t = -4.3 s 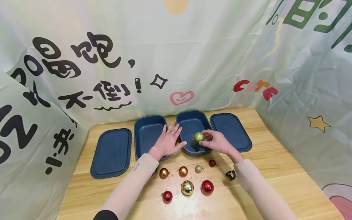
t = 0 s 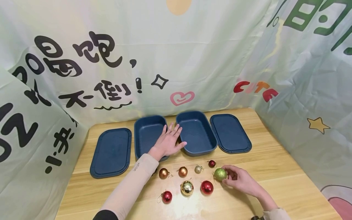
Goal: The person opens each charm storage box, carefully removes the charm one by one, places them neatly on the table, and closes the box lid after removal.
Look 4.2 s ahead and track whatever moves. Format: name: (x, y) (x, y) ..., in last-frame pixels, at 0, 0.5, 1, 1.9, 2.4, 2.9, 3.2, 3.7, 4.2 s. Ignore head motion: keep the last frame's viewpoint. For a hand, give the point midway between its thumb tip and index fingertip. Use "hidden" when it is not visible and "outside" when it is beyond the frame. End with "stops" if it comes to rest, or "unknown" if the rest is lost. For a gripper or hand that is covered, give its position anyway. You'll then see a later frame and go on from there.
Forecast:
right hand: (225, 177) (226, 177) (226, 177) (231, 163) (220, 145) (207, 139) (199, 138) (185, 135) (175, 132)

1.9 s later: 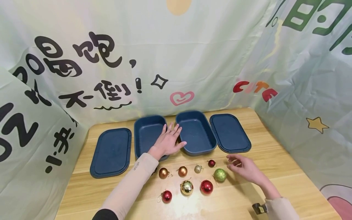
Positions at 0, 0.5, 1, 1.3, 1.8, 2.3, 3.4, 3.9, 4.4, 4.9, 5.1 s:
right hand: (230, 163) (220, 145) (207, 138) (198, 138) (185, 134) (175, 132) (171, 135) stops

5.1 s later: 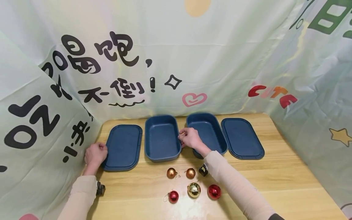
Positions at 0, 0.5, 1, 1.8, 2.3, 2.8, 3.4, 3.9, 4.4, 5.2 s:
dark blue box lid: (123, 147) (125, 144) (127, 142) (128, 140) (130, 136) (135, 136) (141, 136) (145, 136) (150, 136) (156, 137)
left hand: (106, 149) (109, 139) (114, 135) (121, 128) (124, 124) (132, 124) (144, 125) (152, 127) (160, 130) (144, 138)
right hand: (181, 136) (181, 136) (181, 136) (181, 136) (179, 132) (158, 122) (146, 115) (151, 118) (159, 119) (170, 120)

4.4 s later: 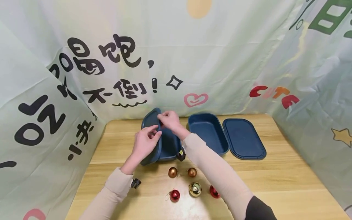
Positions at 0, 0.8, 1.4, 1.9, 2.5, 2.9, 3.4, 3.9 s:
dark blue box lid: (152, 135) (157, 137) (161, 137) stops
left hand: (162, 129) (146, 138) (147, 136) (149, 136) stops
right hand: (161, 119) (172, 120) (177, 122) stops

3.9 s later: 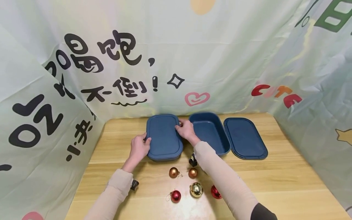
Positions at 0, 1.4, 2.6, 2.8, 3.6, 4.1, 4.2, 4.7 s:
left hand: (151, 135) (172, 127) (196, 134) stops
right hand: (179, 122) (199, 119) (235, 122) (243, 125) (264, 135) (267, 140) stops

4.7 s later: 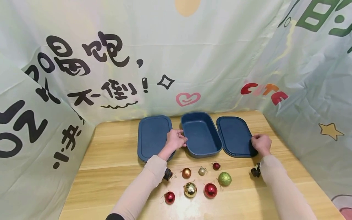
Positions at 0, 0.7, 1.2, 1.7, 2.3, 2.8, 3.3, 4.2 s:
dark blue box lid: (237, 136) (236, 133) (236, 129) (236, 126) (230, 122) (222, 122) (218, 123) (206, 130)
left hand: (188, 134) (188, 135) (188, 135) (188, 134) (188, 135) (188, 134) (189, 129) (195, 117)
right hand: (258, 139) (260, 132) (257, 121) (251, 116) (242, 112) (232, 112) (224, 115) (199, 130)

